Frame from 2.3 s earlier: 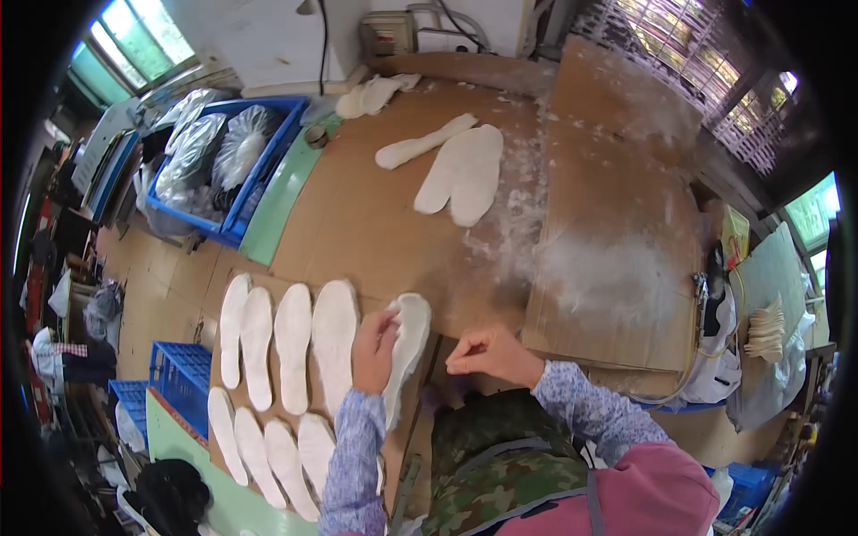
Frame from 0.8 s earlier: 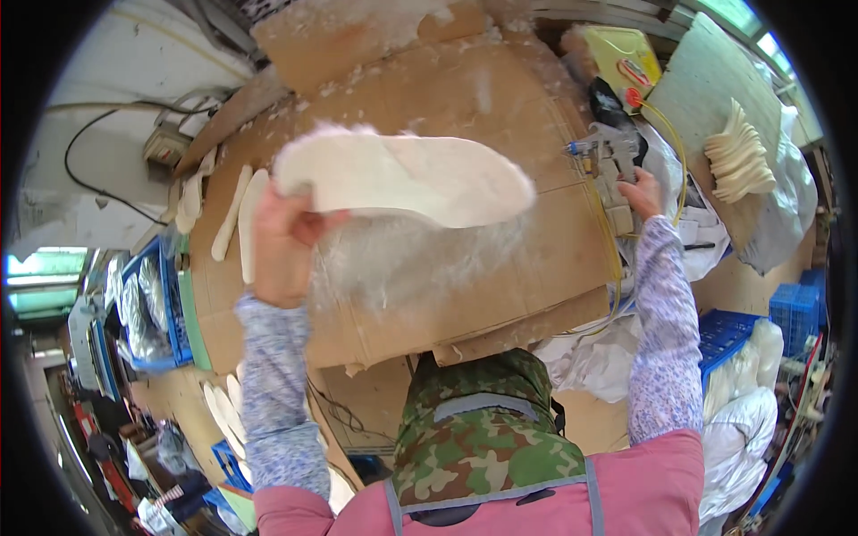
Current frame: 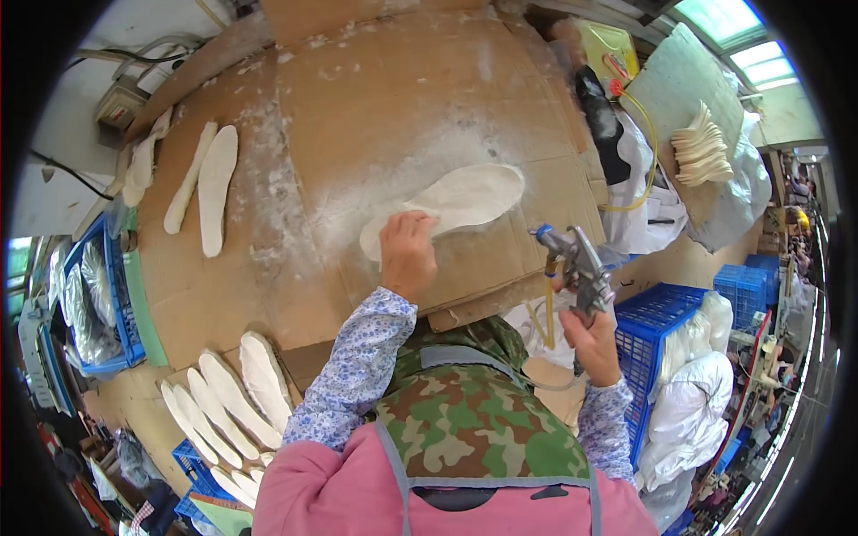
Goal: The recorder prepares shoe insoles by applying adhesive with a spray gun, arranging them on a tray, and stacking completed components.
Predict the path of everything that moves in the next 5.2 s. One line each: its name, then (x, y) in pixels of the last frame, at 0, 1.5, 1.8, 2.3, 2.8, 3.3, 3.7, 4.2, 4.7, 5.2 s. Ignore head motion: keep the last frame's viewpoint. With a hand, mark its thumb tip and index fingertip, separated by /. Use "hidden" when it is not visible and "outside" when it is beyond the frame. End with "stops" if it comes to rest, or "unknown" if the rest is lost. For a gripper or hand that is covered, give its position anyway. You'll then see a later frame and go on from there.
white fleece-backed insole: (446, 205) (442, 207) (456, 206) (454, 207) (445, 209) (437, 211) (433, 212) (416, 217) (406, 221) (404, 223)
metal spray gun with blue nozzle: (581, 265) (572, 251) (566, 238) (567, 236) (544, 238) (547, 229) (556, 231) (505, 246) (462, 259) (424, 275)
left hand: (420, 244)/(430, 216) (490, 202)/(505, 178) (500, 200)/(499, 161) (498, 203)/(494, 160) unknown
right hand: (564, 313)/(564, 299) (554, 297)/(558, 291) (557, 281)/(559, 259) (557, 276)/(564, 252) (539, 281)/(544, 257) (538, 271)/(542, 254) (544, 274)/(548, 257) (502, 288)/(504, 277) (471, 301)/(471, 280) (443, 313)/(442, 288)

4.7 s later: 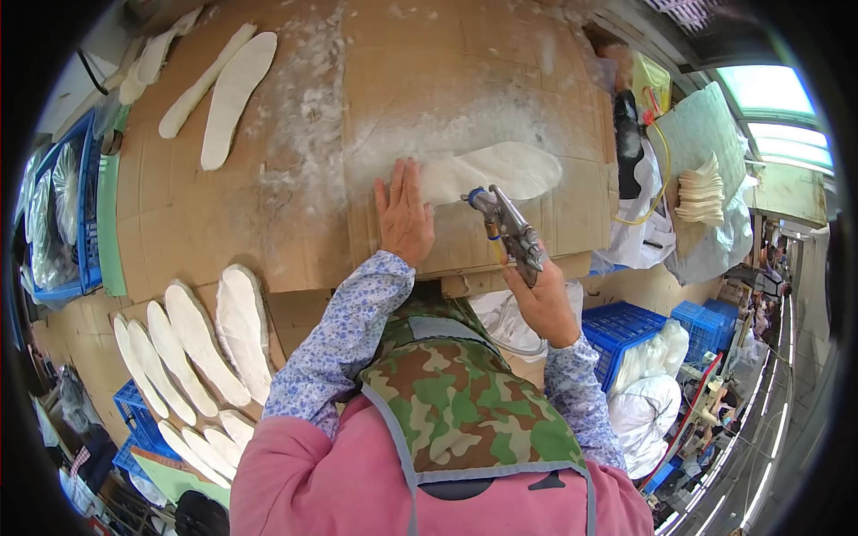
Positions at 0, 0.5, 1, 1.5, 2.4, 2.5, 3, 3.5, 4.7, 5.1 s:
white fleece-backed insole: (472, 176) (474, 177) (475, 174) (482, 175) (618, 232) (597, 274) (295, 460) (293, 518) (305, 523) (305, 523)
white fleece-backed insole: (236, 98) (236, 98) (236, 98) (236, 98) (236, 98) (236, 98) (236, 98) (236, 98) (239, 88) (244, 75)
metal spray gun with blue nozzle: (509, 228) (475, 235) (518, 222) (570, 209) (601, 162) (609, 162) hidden hidden hidden hidden
left hand: (424, 206)/(413, 162) (413, 210)/(392, 167) (404, 204)/(391, 163) (407, 198)/(394, 173) (627, 267)/(576, 150) (588, 391)/(517, 219) outside/(280, 527) outside (246, 495)/(234, 495) (356, 527)/outside
right hand: (509, 271)/(512, 250) (483, 277)/(486, 252) (514, 265)/(518, 242) (556, 248)/(559, 233) (600, 189)/(610, 183) (600, 184)/(606, 170) (306, 339)/(294, 338) (255, 511)/(254, 509) (220, 139)/(221, 115) (234, 111)/(231, 100)

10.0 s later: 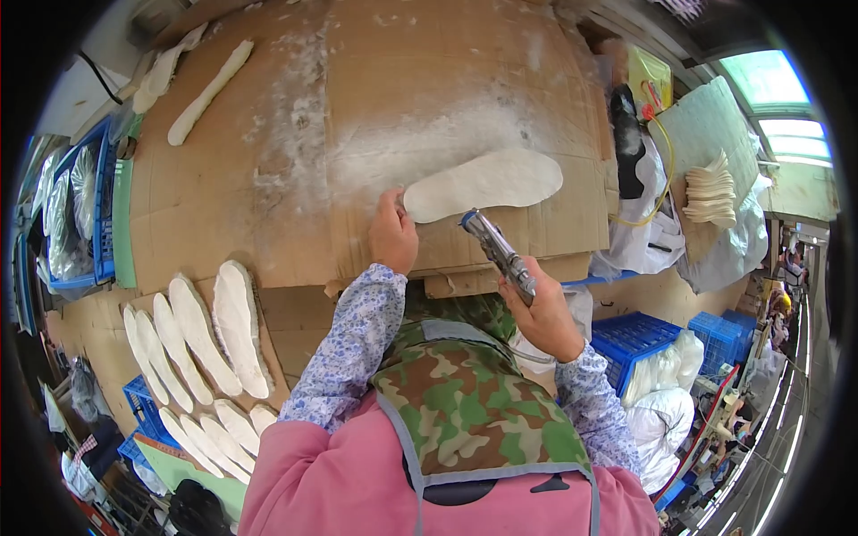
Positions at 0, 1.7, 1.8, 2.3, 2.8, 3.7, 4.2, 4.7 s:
white fleece-backed insole: (483, 184) (475, 183) (475, 183) (476, 181) (481, 180) (470, 181) (474, 179) (514, 177)
metal spray gun with blue nozzle: (499, 252) (583, 215) (594, 211) (570, 225) (488, 247) (605, 202) (640, 192) (613, 170)
left hand: (403, 217)/(399, 192) (398, 217)/(397, 193) (399, 217)/(397, 193) (399, 216)/(397, 194) (401, 214)/(399, 191) (394, 217)/(392, 194) (410, 207)/(405, 185) (516, 215)/(506, 158)
right hand: (506, 289)/(507, 268) (560, 251)/(564, 239) (568, 245)/(573, 234) (550, 256)/(553, 244) (489, 280)/(493, 259) (576, 233)/(576, 222) (611, 212)/(602, 208) (599, 185)/(602, 194)

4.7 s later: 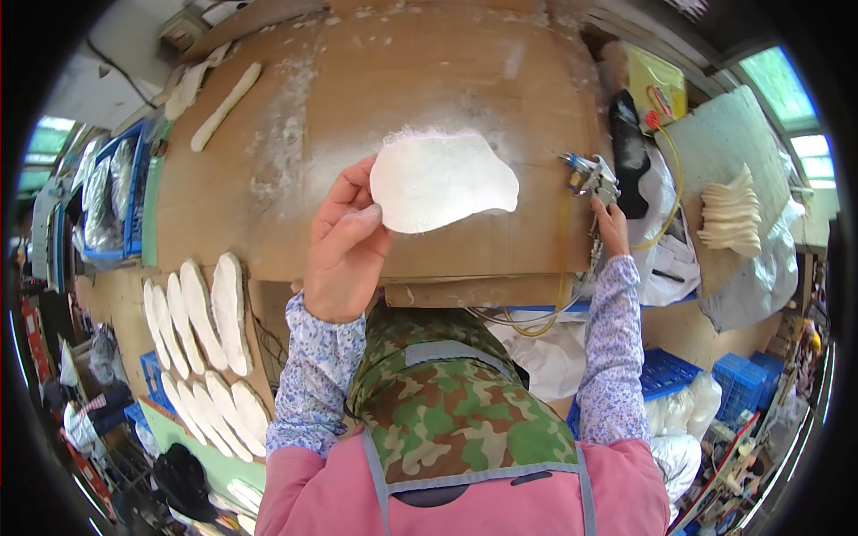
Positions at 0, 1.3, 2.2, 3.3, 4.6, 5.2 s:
white fleece-backed insole: (440, 182) (283, 473) (288, 477) hidden hidden hidden
white fleece-backed insole: (225, 106) (225, 106) (225, 106) (228, 106) (408, 161) (481, 84)
left hand: (372, 213)/(381, 160) (320, 519)/(314, 523) (331, 517)/(333, 520) (217, 141)/(205, 135) (294, 143)/(312, 120) (493, 119)/(504, 63)
right hand: (591, 200)/(598, 210) (235, 460)/(229, 454) (219, 399)/(216, 396) (356, 275)/(360, 275) (503, 197)/(495, 180) (545, 86)/(525, 71)

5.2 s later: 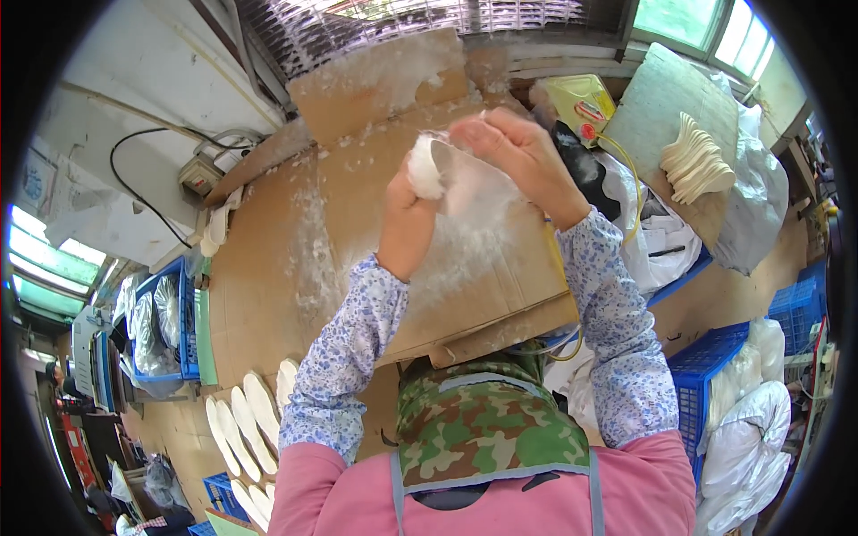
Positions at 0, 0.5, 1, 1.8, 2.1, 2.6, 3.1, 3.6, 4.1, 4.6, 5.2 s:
white fleece-backed insole: (436, 170) (407, 261) (454, 277) (455, 276) (453, 276) (450, 274) (456, 273) (460, 274) (469, 270) (458, 279) (462, 279)
metal spray gun with blue nozzle: (564, 208) (564, 208) (564, 208) (564, 208) (564, 208) (564, 208) (564, 208) (564, 208) (566, 210) (589, 189) (472, 310)
left hand: (447, 187)/(441, 151) (331, 229)/(344, 216) (404, 322)/(397, 294) (407, 321)/(412, 303) (407, 324)/(412, 305) (480, 271)/(493, 245) (477, 274)/(472, 238) (478, 274)/(490, 244) (442, 281)/(437, 248) (405, 330)/(390, 318) (415, 326)/(402, 311)
right hand: (460, 155)/(453, 151) (483, 271)/(476, 264) (500, 234)/(499, 237) (482, 264)/(480, 247) (488, 260)/(498, 232) (494, 262)/(494, 242) (500, 262)/(497, 236) (556, 223)/(556, 225) (572, 234)/(583, 220) (598, 236)/(602, 220) (483, 341)/(477, 323)

